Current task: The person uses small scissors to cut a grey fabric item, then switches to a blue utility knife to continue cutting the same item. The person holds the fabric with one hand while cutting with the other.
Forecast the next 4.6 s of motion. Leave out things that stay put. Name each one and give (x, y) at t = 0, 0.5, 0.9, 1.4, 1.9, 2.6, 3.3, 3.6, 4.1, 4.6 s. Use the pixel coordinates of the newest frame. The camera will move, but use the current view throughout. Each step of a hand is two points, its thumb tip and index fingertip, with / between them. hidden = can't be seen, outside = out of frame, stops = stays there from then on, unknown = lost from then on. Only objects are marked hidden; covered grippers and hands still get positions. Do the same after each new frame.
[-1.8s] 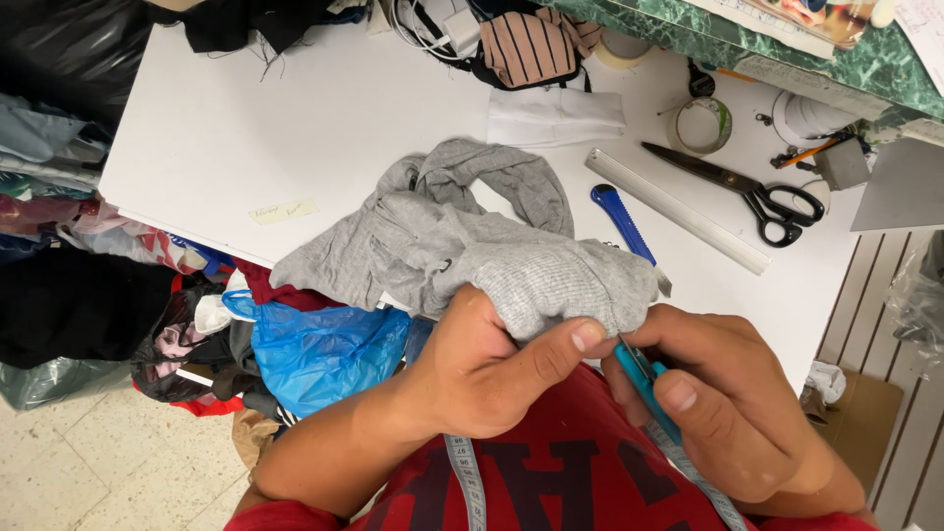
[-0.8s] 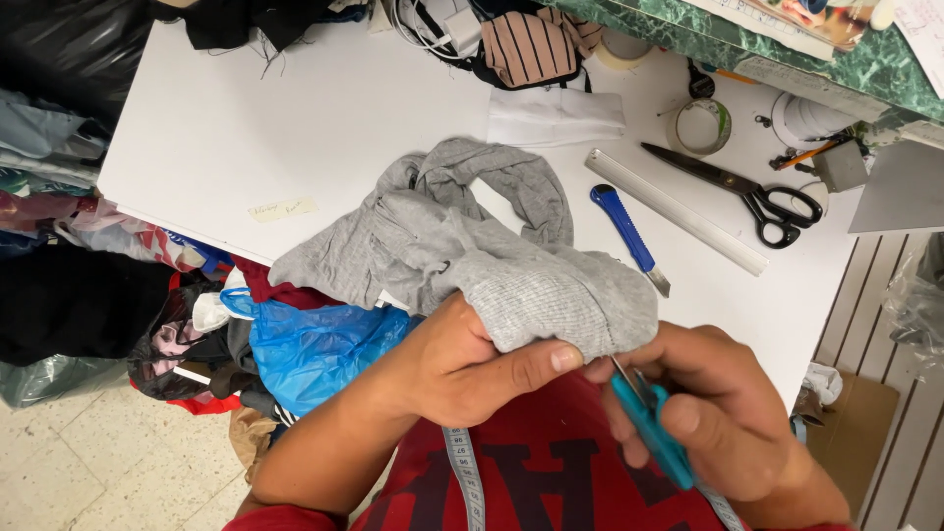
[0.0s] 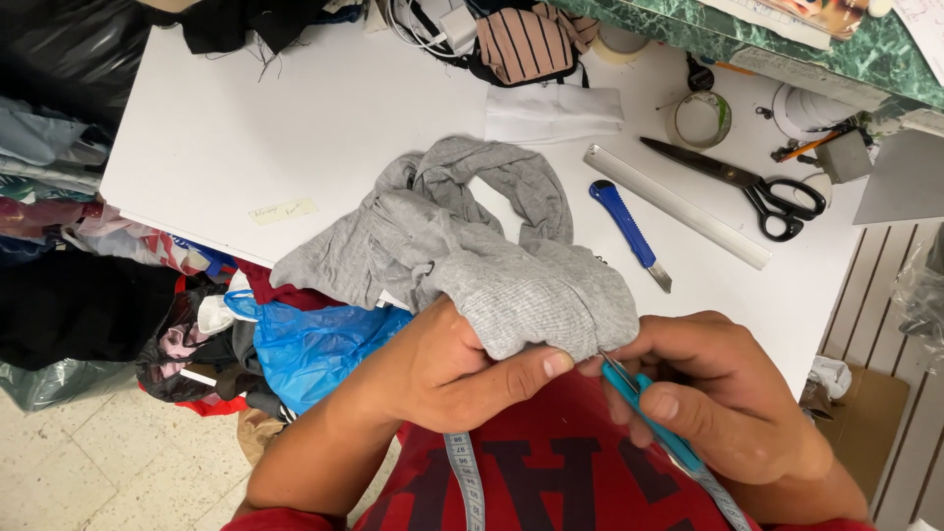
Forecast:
grey fabric garment: (460, 248) (457, 248) (460, 245) (459, 244) (452, 245) (448, 238) (460, 237) (456, 240) (453, 230) (446, 242)
small teal thread scissors: (646, 410) (616, 392) (616, 386) (621, 389) (631, 390) hidden (699, 328) (698, 287) (612, 275) (618, 335)
left hand: (564, 353)/(593, 364) (559, 346)/(586, 342) (559, 341)/(582, 363) (565, 348)/(592, 360) (545, 340)/(551, 342) (550, 285)/(557, 279) (565, 319)/(573, 290) (574, 322)/(575, 315) (511, 262)/(513, 231) (526, 292)/(526, 237)
right hand: (650, 393)/(585, 371) (640, 376)/(583, 355) (633, 379)/(578, 353) (637, 378)/(581, 360) (672, 395)/(606, 367) (575, 283)/(570, 281) (660, 363)/(647, 301) (619, 288)/(618, 283) (603, 283)/(608, 262) (634, 253)/(649, 251)

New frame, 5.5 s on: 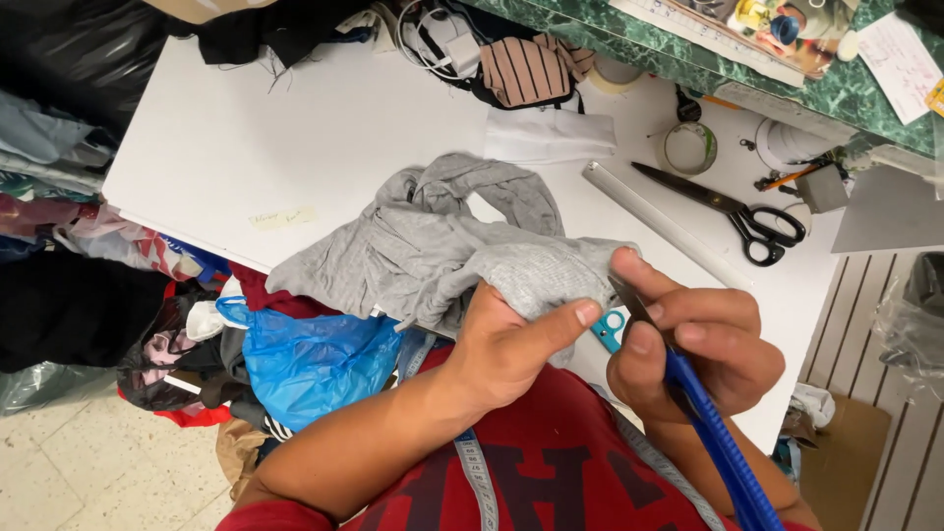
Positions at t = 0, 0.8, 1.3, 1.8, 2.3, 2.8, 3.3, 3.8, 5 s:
blue utility knife: (705, 420) (751, 435) (714, 446) (789, 404) hidden hidden (729, 484) hidden hidden
left hand: (593, 301)/(604, 302) (614, 349)/(609, 353) (618, 365)/(625, 364) (594, 347)/(589, 349) (545, 305)/(554, 287) (554, 284)/(557, 270) (558, 281)/(563, 250) (611, 322)/(635, 289) (610, 384)/(630, 358)
right hand: (646, 327)/(692, 327) (690, 376)/(706, 377) (655, 361)/(674, 361) (682, 329)/(684, 294) (573, 285)/(609, 276) (564, 294)/(613, 280) (621, 364)/(606, 346) (644, 339)/(682, 346) (654, 363)/(681, 369)

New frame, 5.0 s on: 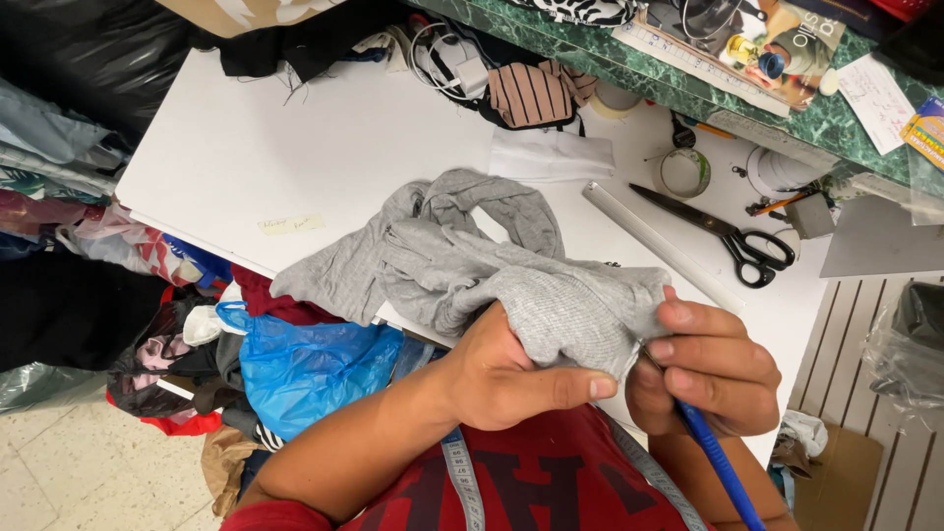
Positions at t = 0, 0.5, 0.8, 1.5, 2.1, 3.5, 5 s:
grey fabric garment: (469, 268) (459, 264) (451, 266) (447, 260) (455, 262) (474, 272) (451, 257)
blue utility knife: (711, 450) (720, 378) (697, 363) (736, 451) (669, 414) (716, 461) (715, 364)
left hand: (609, 383)/(628, 360) (601, 332)/(586, 350) (559, 300)/(557, 293) (555, 289)/(559, 285) (601, 315)/(619, 302) (610, 368)/(635, 343) (540, 307)/(531, 321)
right hand: (650, 370)/(676, 375) (613, 320)/(622, 291) (575, 291)/(613, 295) (659, 386)/(630, 352) (626, 338)/(661, 338) (682, 393)/(713, 398) (581, 292)/(620, 292)

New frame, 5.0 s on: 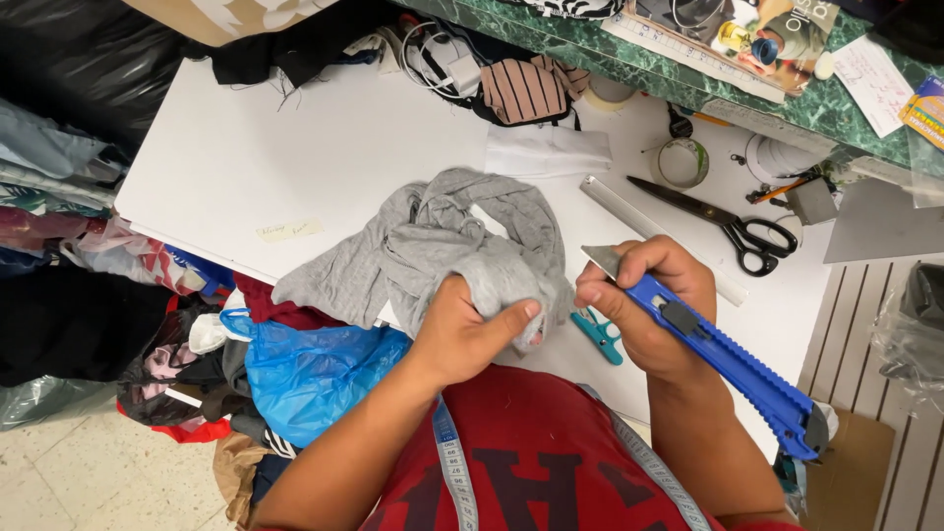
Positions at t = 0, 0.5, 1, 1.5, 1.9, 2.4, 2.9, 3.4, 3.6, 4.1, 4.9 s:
grey fabric garment: (445, 258) (443, 258) (441, 264) (451, 258) (463, 264) (480, 270) (487, 271) (498, 273) (499, 275) (502, 284) (504, 289)
blue utility knife: (715, 357) (669, 331) (685, 348) (684, 432) (660, 415) (694, 431) (689, 439) (721, 453) (715, 450) (754, 465) (746, 470)
left hand: (537, 305)/(529, 320) (492, 292)/(497, 295) (522, 296)/(522, 279) (567, 305)/(589, 286) (593, 321)/(608, 316) (607, 353)/(628, 336) (628, 361)/(631, 377) (634, 393)/(642, 381) (636, 395)/(640, 387) (613, 415)/(629, 391) (592, 441)/(587, 433)
right hand: (578, 289)/(617, 287) (546, 293)/(578, 283) (567, 288)/(593, 275) (628, 370)/(621, 337) (617, 349)/(648, 339) (667, 388)/(697, 382) (671, 387)/(697, 386) (699, 415)/(723, 403) (692, 404)/(716, 395) (726, 438)/(746, 423) (706, 432)/(719, 429)

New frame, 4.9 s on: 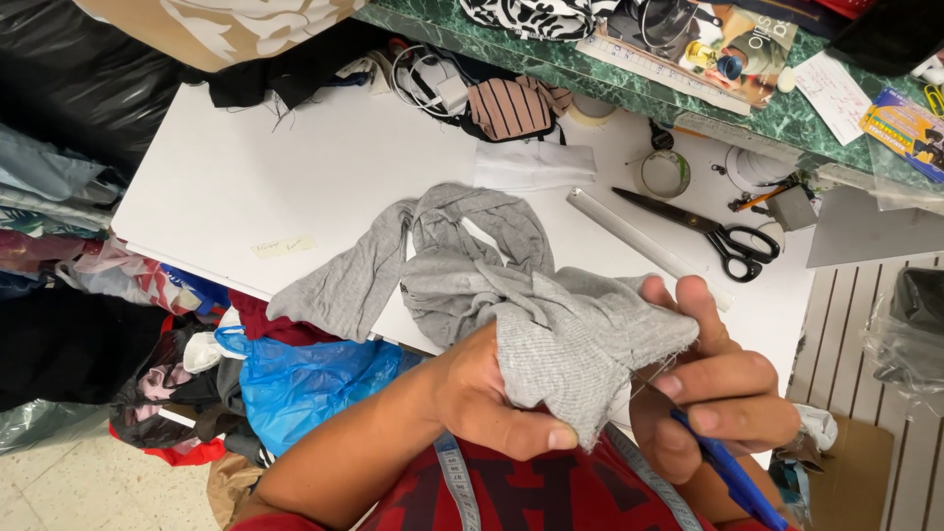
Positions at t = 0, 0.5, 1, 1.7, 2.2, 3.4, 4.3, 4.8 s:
grey fabric garment: (490, 295) (486, 295) (442, 277) (434, 282) (391, 276) (434, 267) (445, 274) (449, 268)
blue utility knife: (726, 465) (714, 458) (606, 351) (614, 342) (618, 402) (628, 397) (630, 411) (633, 416)
left hand: (574, 438)/(570, 432) (550, 439)/(555, 425) (519, 366)/(503, 364) (503, 303)/(510, 294) (476, 291)/(480, 272) (521, 320)/(547, 310) (534, 349)/(565, 310) (533, 342)/(567, 293)
right hand: (687, 429)/(699, 426) (666, 408)/(673, 402) (523, 329)/(543, 300) (511, 294)/(540, 276) (529, 357)/(498, 332) (592, 350)/(613, 346) (611, 376)/(628, 359) (615, 371)/(630, 365)

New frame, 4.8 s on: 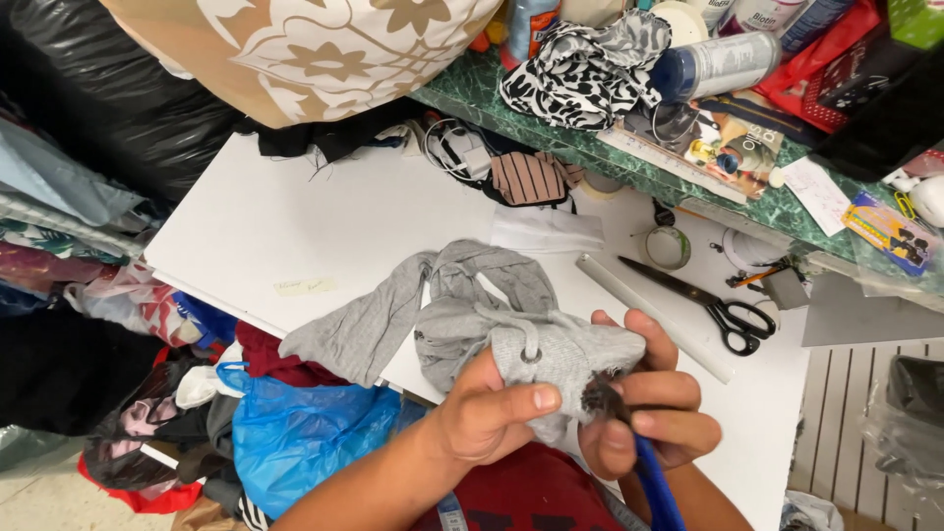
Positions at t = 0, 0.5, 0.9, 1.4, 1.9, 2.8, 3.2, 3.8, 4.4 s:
grey fabric garment: (479, 317) (476, 318) (473, 320) (456, 320) (452, 322) (460, 325) (459, 319) (474, 325) (492, 329)
blue utility knife: (649, 472) (630, 452) (628, 463) (656, 397) (608, 379) (650, 405) (673, 503) (655, 476) (690, 508)
left hand: (554, 393)/(586, 349) (566, 398)/(580, 378) (564, 400)/(587, 364) (569, 374)/(543, 376) (507, 352)/(514, 361) (521, 331)/(519, 358) (538, 356)/(549, 343) (582, 385)/(585, 393) (593, 418)/(608, 414)
right hand: (632, 426)/(646, 421) (603, 400)/(631, 399) (604, 401)/(622, 407) (563, 341)/(587, 320) (523, 345)/(530, 343) (559, 331)/(588, 338) (597, 427)/(577, 419) (605, 406)/(636, 408) (657, 444)/(685, 451)

